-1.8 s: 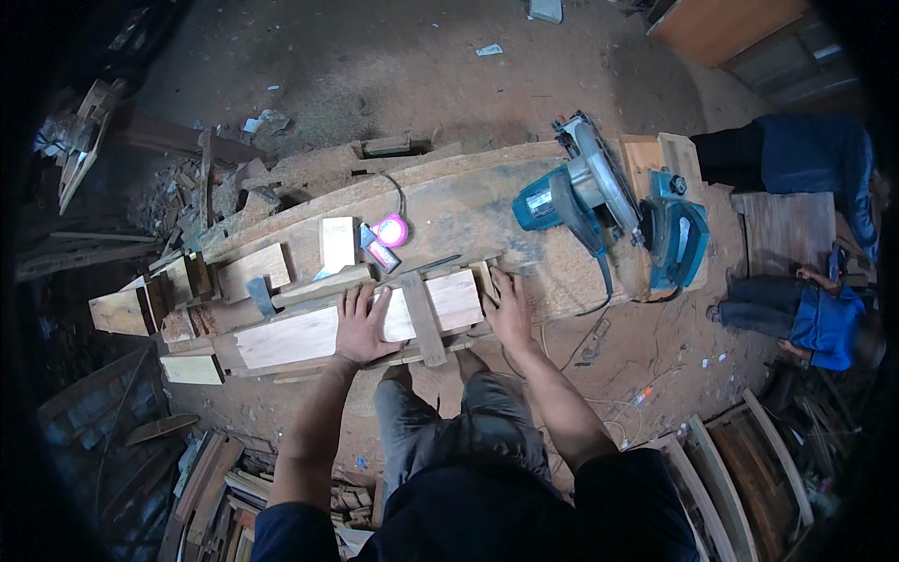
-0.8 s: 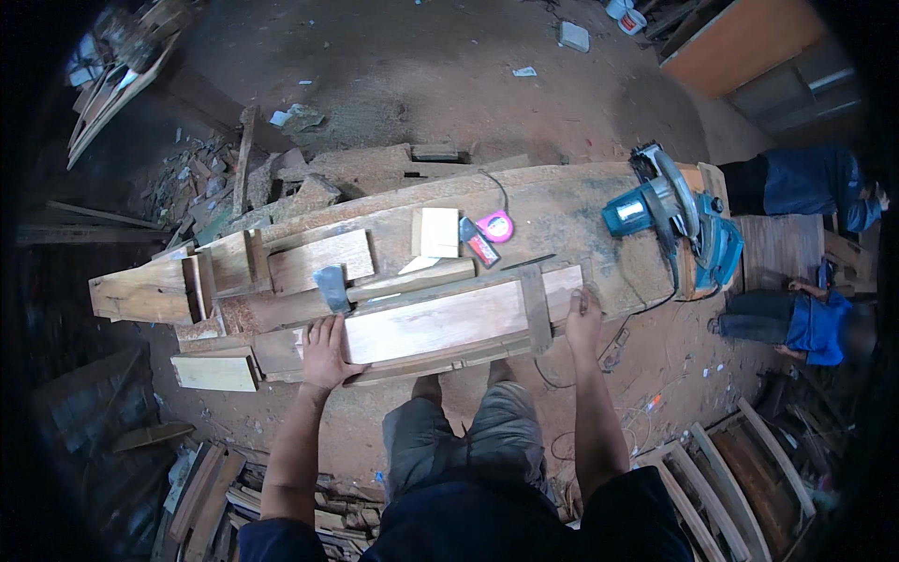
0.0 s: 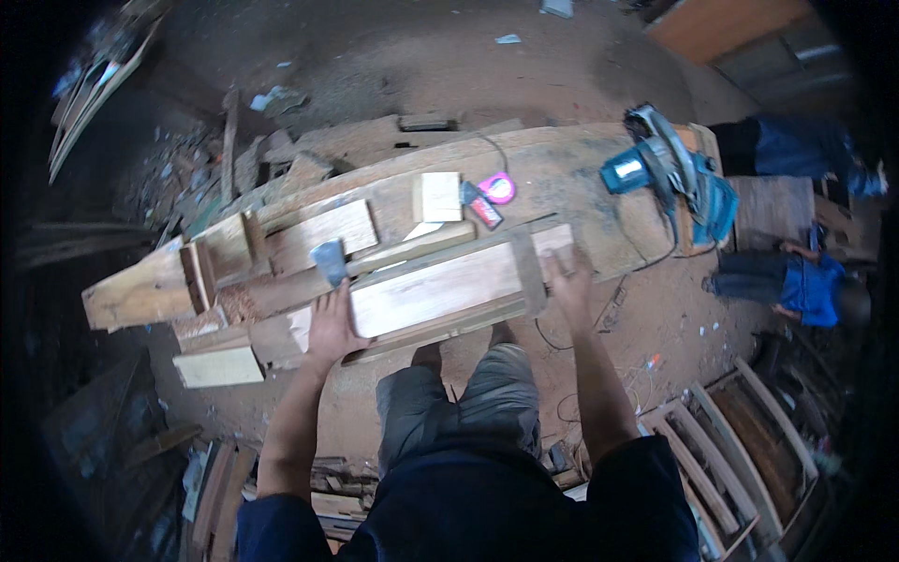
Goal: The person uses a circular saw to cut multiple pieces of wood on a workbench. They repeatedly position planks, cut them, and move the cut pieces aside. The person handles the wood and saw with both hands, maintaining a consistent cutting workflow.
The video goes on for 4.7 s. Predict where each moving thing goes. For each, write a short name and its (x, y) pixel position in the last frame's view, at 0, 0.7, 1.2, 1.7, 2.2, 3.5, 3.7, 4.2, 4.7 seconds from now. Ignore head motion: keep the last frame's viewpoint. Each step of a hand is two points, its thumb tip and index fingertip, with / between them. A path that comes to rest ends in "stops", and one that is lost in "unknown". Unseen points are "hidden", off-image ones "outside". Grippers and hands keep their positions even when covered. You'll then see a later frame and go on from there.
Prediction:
long pale wooden plank: (435, 291) (356, 320) (205, 372) (472, 291) (460, 291) (346, 336) (381, 325) (473, 292) (516, 267)
left hand: (372, 343)/(343, 280) (282, 365)/(260, 320) (191, 379)/(200, 392) (308, 345)/(335, 335) (315, 312)/(330, 305) (220, 377)/(229, 375) (257, 356)/(264, 355) (342, 316)/(341, 308) (404, 295)/(401, 284)
right hand: (543, 257)/(568, 246) (511, 284)/(541, 257) (278, 395)/(263, 344) (530, 278)/(521, 254) (500, 291)/(488, 290) (399, 350)/(374, 304) (437, 333)/(428, 287) (588, 247)/(622, 235) (597, 243)/(618, 209)

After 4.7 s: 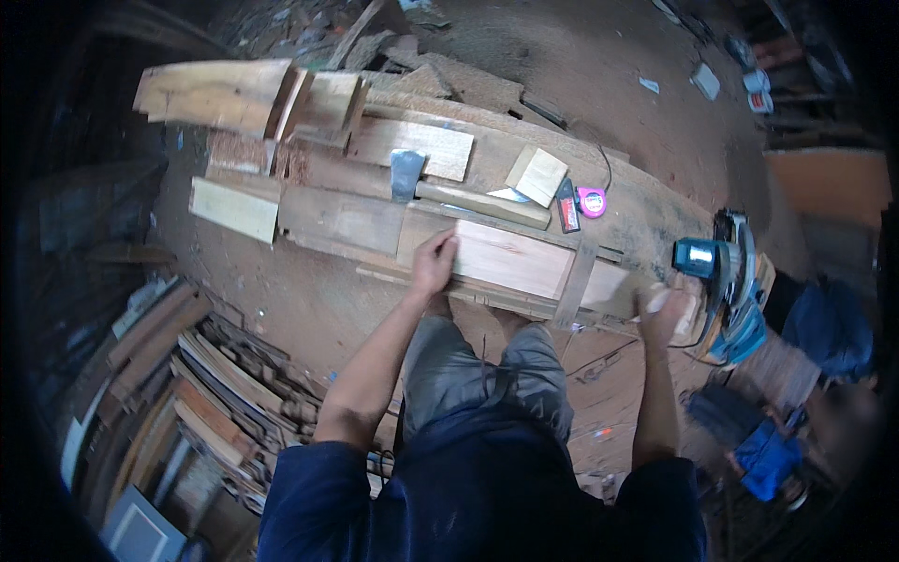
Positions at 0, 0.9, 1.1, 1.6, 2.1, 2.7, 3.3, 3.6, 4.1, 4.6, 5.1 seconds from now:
left hand: (455, 240)/(456, 230) (462, 236)/(460, 226) (470, 237)/(467, 221) (464, 227)/(459, 221) (453, 222)/(449, 218) (454, 219)/(450, 215) (448, 218)/(443, 214) (552, 291)/(546, 236) (525, 288)/(555, 238) stops
right hand: (638, 298)/(672, 281) (590, 303)/(602, 252) (604, 306)/(619, 251) (602, 304)/(612, 252) (592, 302)/(602, 250) (603, 305)/(612, 248) (596, 302)/(606, 247) (599, 301)/(608, 247) (633, 279)/(659, 252) (713, 275)/(694, 277) (701, 278)/(689, 283)

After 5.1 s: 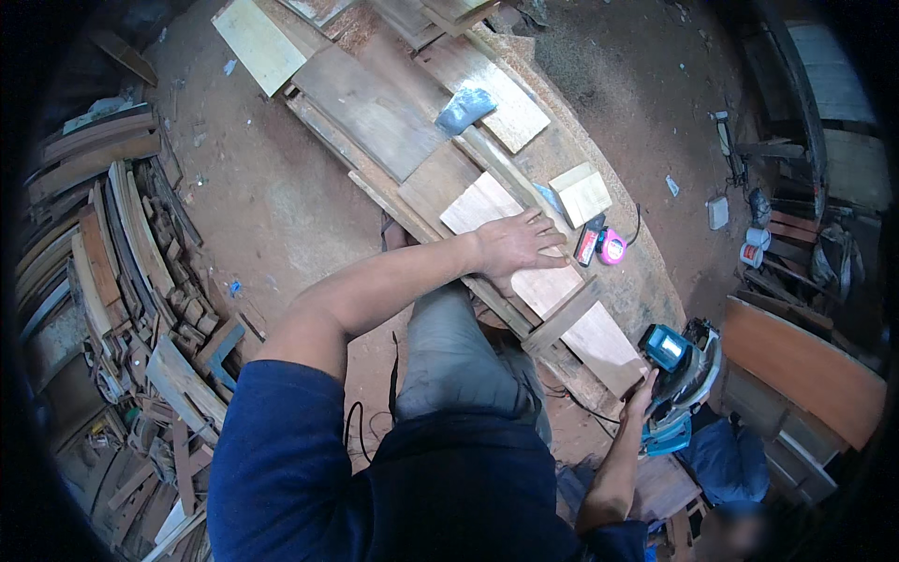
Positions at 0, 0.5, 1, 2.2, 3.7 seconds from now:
teal circular saw: (681, 365) (681, 365) (681, 365) (681, 365) (641, 457)
left hand: (511, 292)/(567, 261) (508, 288)/(567, 260) (508, 287)/(570, 260) (506, 290)/(566, 256) (491, 284)/(538, 232)
right hand: (656, 369)/(639, 368) (659, 372)/(645, 369) (663, 382)/(650, 374) (611, 357)/(656, 342) (614, 500)/(621, 487)

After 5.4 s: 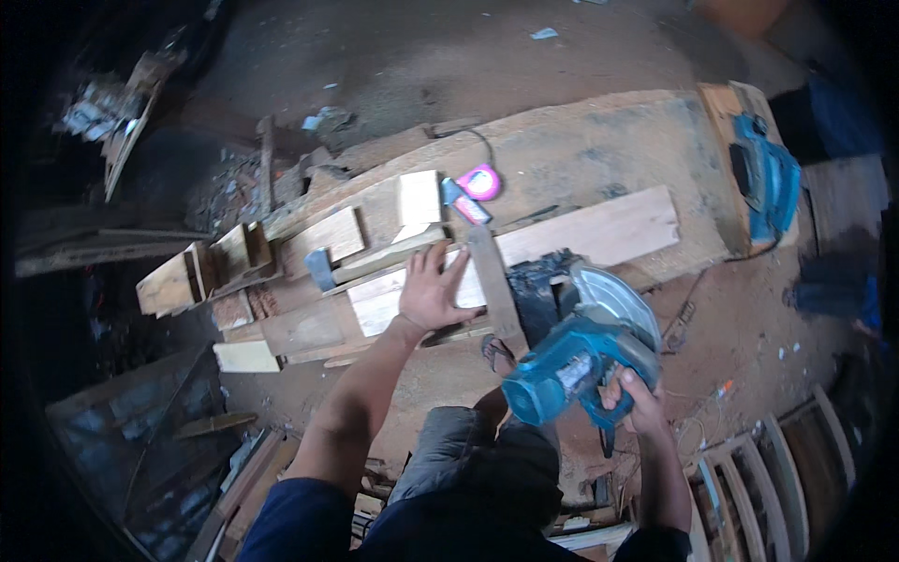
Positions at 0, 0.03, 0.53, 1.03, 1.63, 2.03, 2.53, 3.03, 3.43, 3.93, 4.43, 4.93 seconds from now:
long pale wooden plank: (508, 256) (511, 255) (465, 282) (456, 285) (455, 289) (454, 294) (391, 309) (455, 296) (455, 296) (455, 296) (468, 292) (456, 299)
teal circular saw: (583, 337) (585, 337) (581, 325) (577, 309) (569, 288) (564, 277) (553, 242) (661, 244) (713, 244) (663, 203) stops
short pale plank offcut: hidden hidden hidden hidden (648, 201) (648, 201) (648, 201) (648, 201) (600, 197) (362, 219) (328, 246) (328, 246)
left hand: (474, 313)/(462, 249) (474, 314)/(460, 251) (475, 319)/(460, 253) (473, 320)/(462, 256) (476, 322)/(462, 258) (477, 321)/(463, 259) (470, 320)/(461, 263) (519, 226)/(503, 205) (591, 200)/(566, 191) (337, 242)/(343, 245) (345, 289)/(337, 292) (367, 317)/(372, 320)
right hand: (624, 372)/(617, 373) (623, 371)/(616, 372) (615, 359)/(609, 365) (613, 344)/(604, 346) (612, 317)/(603, 323) (610, 302)/(596, 300) (596, 256)/(583, 260) (688, 293)/(679, 286) (724, 289)/(722, 288) (642, 232)/(662, 218) (568, 253)/(574, 242) (545, 258)/(555, 258)

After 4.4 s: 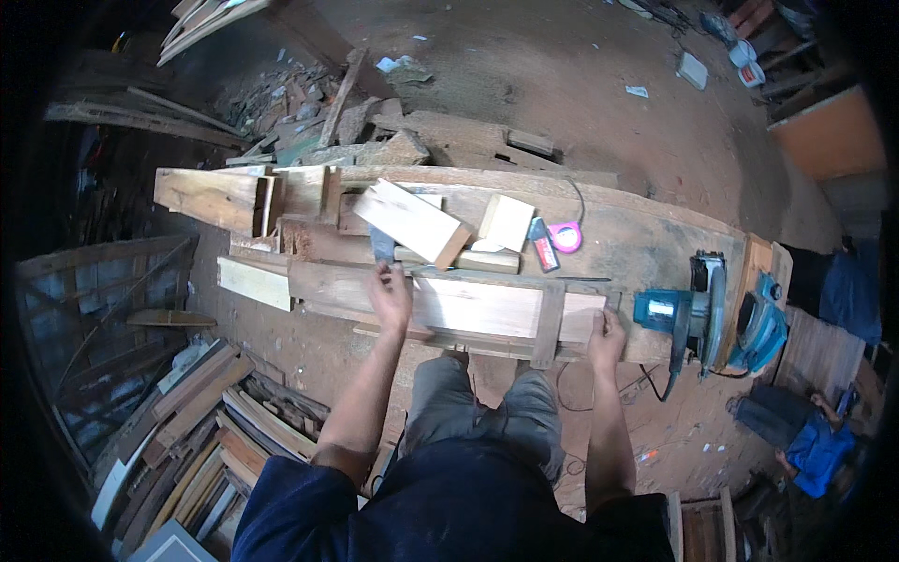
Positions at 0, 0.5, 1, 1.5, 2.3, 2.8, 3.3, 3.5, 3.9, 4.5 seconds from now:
long pale wooden plank: (506, 309) (494, 309) (456, 306) (362, 314) (767, 324) (779, 312) (775, 295) (782, 297) (774, 300) (774, 300)
knotty plank with dark cracks: (208, 197) (208, 197) (208, 197) (208, 197) (208, 197) (208, 197) (208, 197) (208, 197) (208, 197) (183, 196)
left hand: (402, 266)/(388, 262) (405, 294)/(406, 297) (352, 293)/(356, 295) (258, 309)/(261, 309) (566, 295)/(559, 270) (441, 374)/(427, 369) (451, 374)/(437, 372) (417, 331)/(419, 347) (355, 265)/(365, 268) (262, 257)/(278, 251)
right hand: (600, 315)/(606, 308) (580, 310)/(583, 310) (557, 309)/(561, 304) (448, 361)/(467, 306) (739, 381)/(759, 369) (765, 338)/(787, 335) (770, 333)/(781, 329) (794, 306)/(805, 303) (605, 205)/(627, 177) (240, 231)/(225, 184)

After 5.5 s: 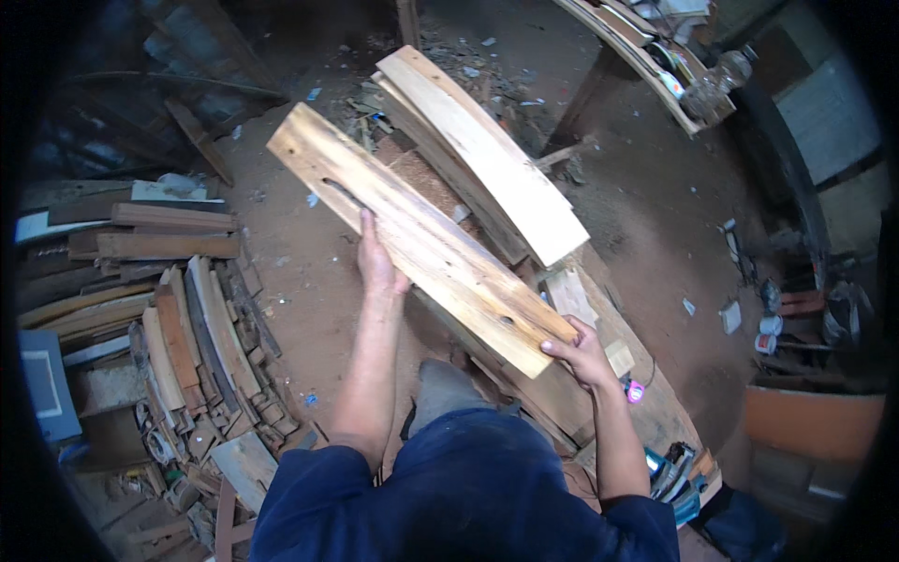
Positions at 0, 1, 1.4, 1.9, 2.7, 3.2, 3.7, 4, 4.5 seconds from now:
knotty plank with dark cracks: (424, 244) (429, 293) (448, 299) (483, 343) (527, 360) (530, 364) (533, 373) stops
left hand: (369, 212)/(396, 204) (396, 235)/(406, 231) (405, 251)/(423, 242) (410, 274)/(426, 280) (468, 315)/(460, 312) (452, 296)/(428, 282) (464, 299)/(434, 270) (474, 309)/(446, 279) (469, 317)/(447, 287)
right hand: (545, 345)/(545, 325) (551, 390)/(568, 372) (553, 395)/(564, 382) (553, 415)/(560, 407) (576, 427)/(590, 422) (587, 437)/(596, 434) (592, 439)/(600, 437) (601, 443)/(604, 439) (595, 454)/(625, 432)

